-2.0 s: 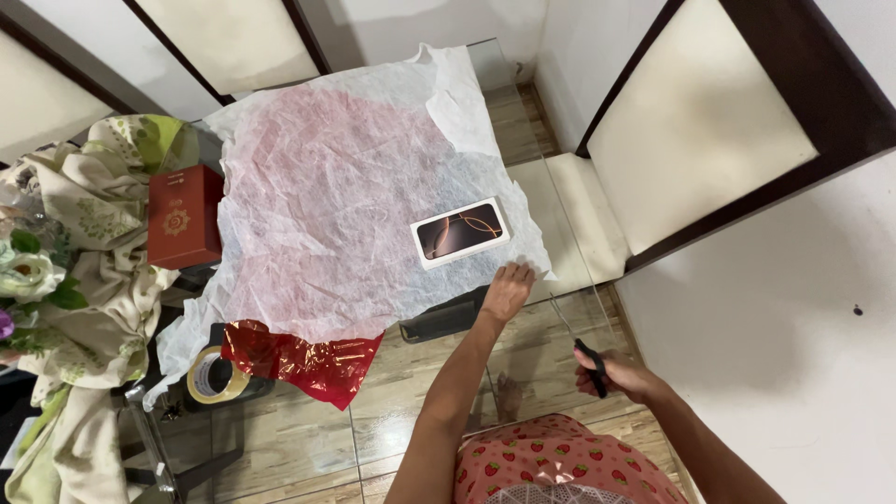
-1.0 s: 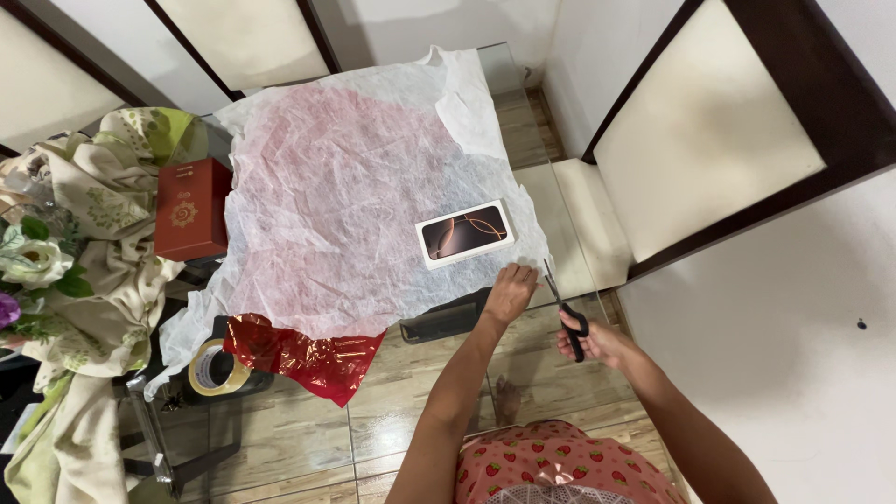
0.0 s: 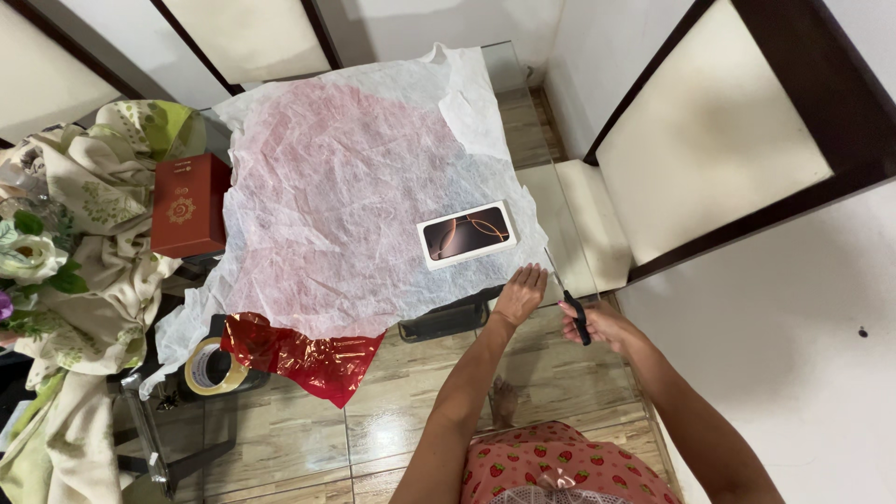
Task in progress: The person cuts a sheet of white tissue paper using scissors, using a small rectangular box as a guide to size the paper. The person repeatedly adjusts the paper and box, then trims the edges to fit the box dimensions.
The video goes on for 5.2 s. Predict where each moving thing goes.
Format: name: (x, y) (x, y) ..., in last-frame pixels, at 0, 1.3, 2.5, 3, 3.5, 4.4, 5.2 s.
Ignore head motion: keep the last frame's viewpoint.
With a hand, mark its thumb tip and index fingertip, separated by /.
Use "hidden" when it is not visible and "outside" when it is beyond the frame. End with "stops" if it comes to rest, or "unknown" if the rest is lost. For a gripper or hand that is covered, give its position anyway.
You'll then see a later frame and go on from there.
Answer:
right hand: (563, 304)/(566, 323) (571, 305)/(571, 326) (570, 309)/(569, 333) (575, 312)/(570, 339) (575, 318)/(575, 339) (567, 300)/(568, 323) (561, 293)/(564, 316)

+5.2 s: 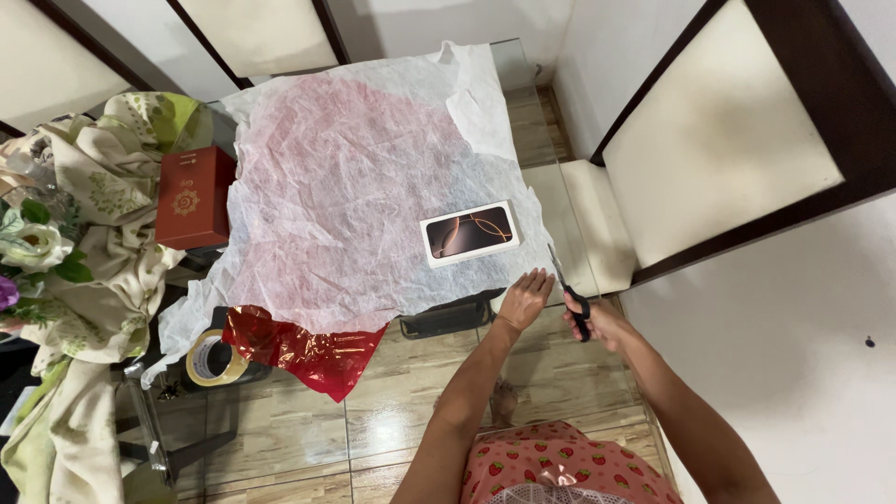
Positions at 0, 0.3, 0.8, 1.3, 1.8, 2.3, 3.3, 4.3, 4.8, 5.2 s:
black-handled scissors: (570, 294) (567, 291) (566, 288) (562, 280) (563, 276) (559, 269) (557, 257) (552, 239) stops
right hand: (566, 295)/(569, 318) (562, 292)/(566, 316) (558, 292)/(563, 313) (557, 282)/(560, 306) (557, 279)/(561, 303) (552, 274)/(557, 295) (552, 260)/(557, 282) (546, 241)/(550, 264) (544, 240)/(551, 261) (542, 235)/(549, 257)

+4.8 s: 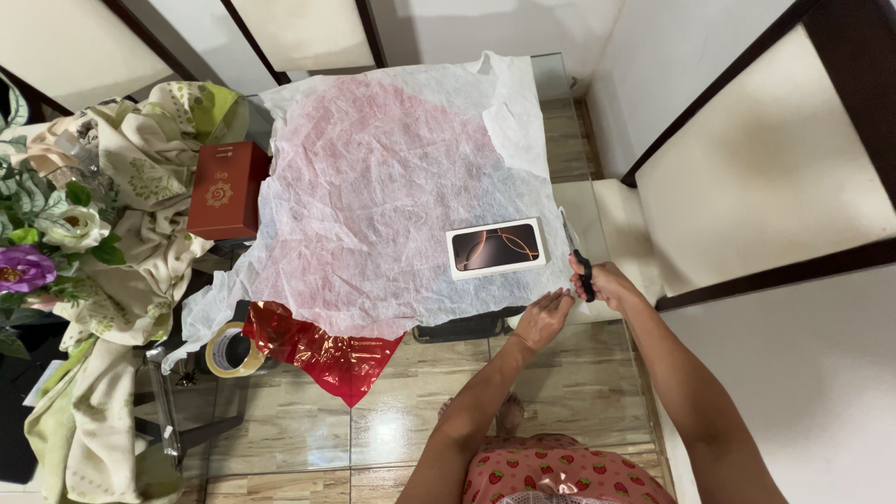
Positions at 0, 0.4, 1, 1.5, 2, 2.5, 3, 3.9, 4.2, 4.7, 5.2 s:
black-handled scissors: (577, 255) (575, 251) (573, 245) (580, 239) (619, 256) (594, 250) (600, 264) (617, 269) (614, 254) (551, 261) (489, 241)
left hand: (563, 305)/(567, 299) (562, 307)/(567, 300) (560, 308)/(567, 300) (561, 309)/(567, 301) (561, 318)/(570, 303) (460, 328)/(458, 311) (421, 337)/(410, 321) (381, 340)/(357, 324) (375, 340)/(349, 328) (390, 336)/(386, 357) (395, 328)/(404, 337)
right hand: (570, 259)/(575, 280) (568, 254)/(574, 275) (565, 249)/(571, 270) (571, 241)/(576, 258) (605, 267)/(613, 285) (580, 279)/(609, 277) (579, 295)/(614, 288) (599, 296)/(624, 297) (600, 288)/(622, 288) (539, 288)/(560, 282) (497, 265)/(512, 253)

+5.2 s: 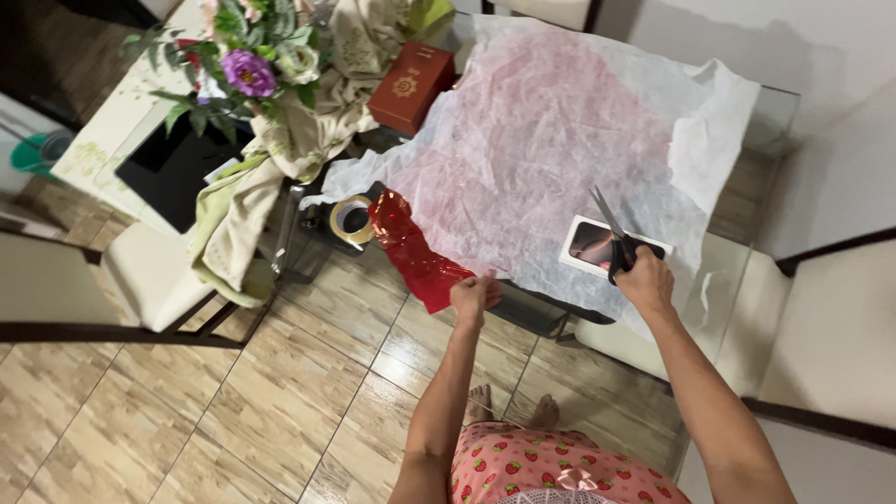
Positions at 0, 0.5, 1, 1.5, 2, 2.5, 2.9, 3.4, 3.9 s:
left hand: (489, 271)/(492, 282) (476, 250)/(466, 249) (475, 252)/(466, 262) (449, 224)/(445, 216) (433, 188)/(432, 189) (426, 166)/(427, 173) (411, 164)/(416, 159) (426, 207)/(420, 216) (442, 229)/(439, 234)

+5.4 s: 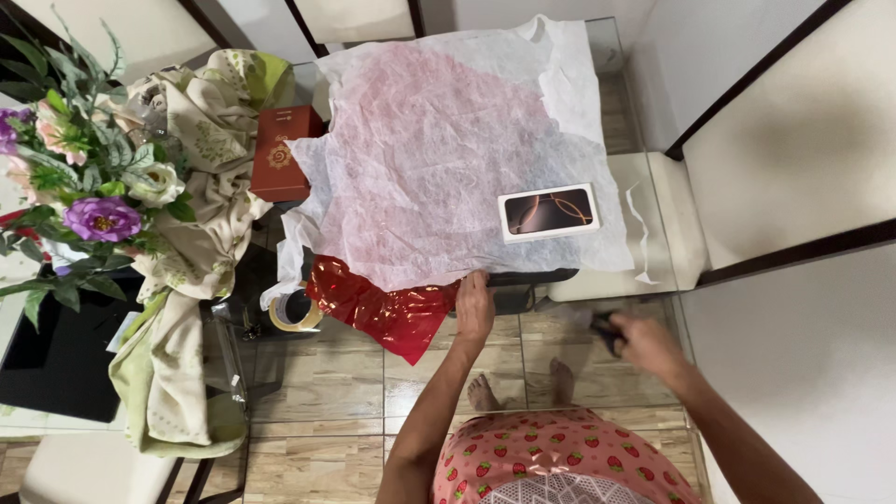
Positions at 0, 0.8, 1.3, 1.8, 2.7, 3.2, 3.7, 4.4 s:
black-handled scissors: (599, 325) (539, 313) stops
white tissue paper sheet: (455, 161) (459, 156) (457, 152) (459, 152) (462, 148) stops
left hand: (493, 289)/(487, 275) (514, 245)/(511, 235) (510, 232)/(505, 229) (510, 229)/(504, 226) (508, 222)/(505, 214) (508, 224)/(498, 216) (467, 232)/(461, 227) (425, 242)/(416, 224)
right hand: (621, 344)/(612, 325) (566, 324)/(565, 315) (570, 290)/(587, 257) (601, 235)/(607, 227) (600, 220)/(602, 209) (598, 217)/(593, 190) stops

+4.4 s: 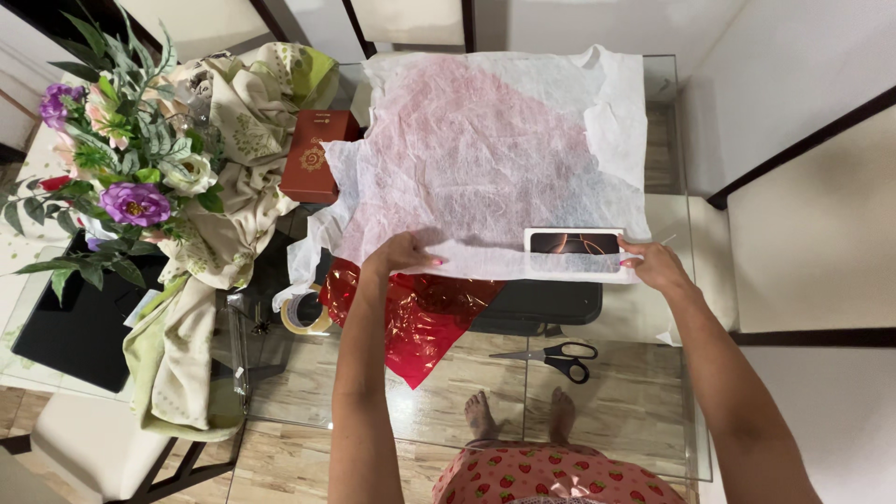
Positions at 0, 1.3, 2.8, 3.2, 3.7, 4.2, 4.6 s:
left hand: (439, 266)/(433, 245) (571, 294)/(574, 257) (590, 299)/(585, 255) (592, 303)/(589, 257) (589, 302)/(586, 259) (529, 278)/(520, 247) (458, 259)/(448, 236)
right hand: (625, 263)/(619, 239) (623, 263)/(617, 238) (639, 275)/(645, 275) (604, 291)/(626, 260) (605, 283)/(623, 262) (603, 276)/(617, 267) (601, 276)/(621, 260)

